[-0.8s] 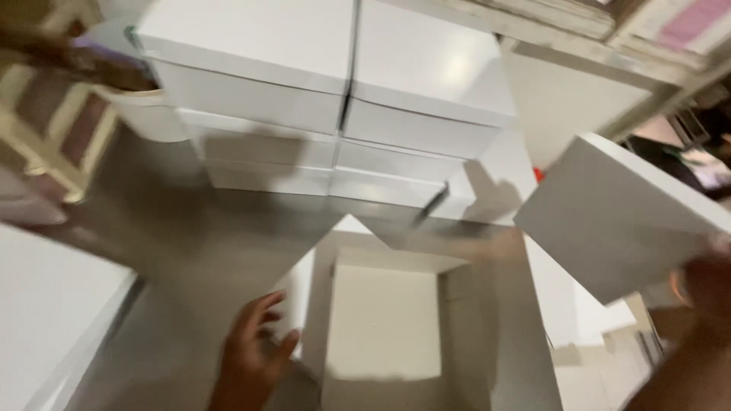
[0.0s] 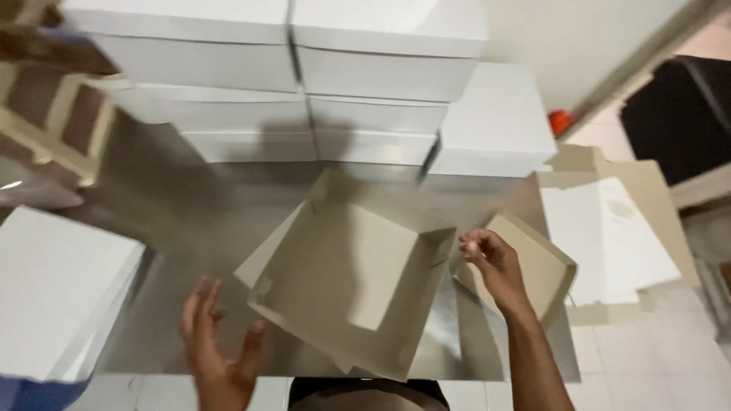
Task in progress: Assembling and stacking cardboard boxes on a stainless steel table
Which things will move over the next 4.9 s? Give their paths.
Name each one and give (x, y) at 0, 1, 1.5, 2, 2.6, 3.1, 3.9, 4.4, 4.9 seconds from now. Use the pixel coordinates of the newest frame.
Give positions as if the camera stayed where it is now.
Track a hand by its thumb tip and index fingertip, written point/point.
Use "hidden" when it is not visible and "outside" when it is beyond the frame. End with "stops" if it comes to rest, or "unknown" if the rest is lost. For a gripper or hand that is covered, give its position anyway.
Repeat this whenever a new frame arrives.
open white cardboard box: (352, 274) (323, 263) (361, 253) (570, 209) (582, 65) (543, 56) (544, 39) (556, 33) (548, 35)
closed white cardboard box: (268, 265) (394, 294) (423, 308) (483, 239) (560, 152) (533, 140) (524, 126) stops
right hand: (469, 245)/(465, 241) (424, 266)/(395, 255) (451, 290)/(434, 273) unknown

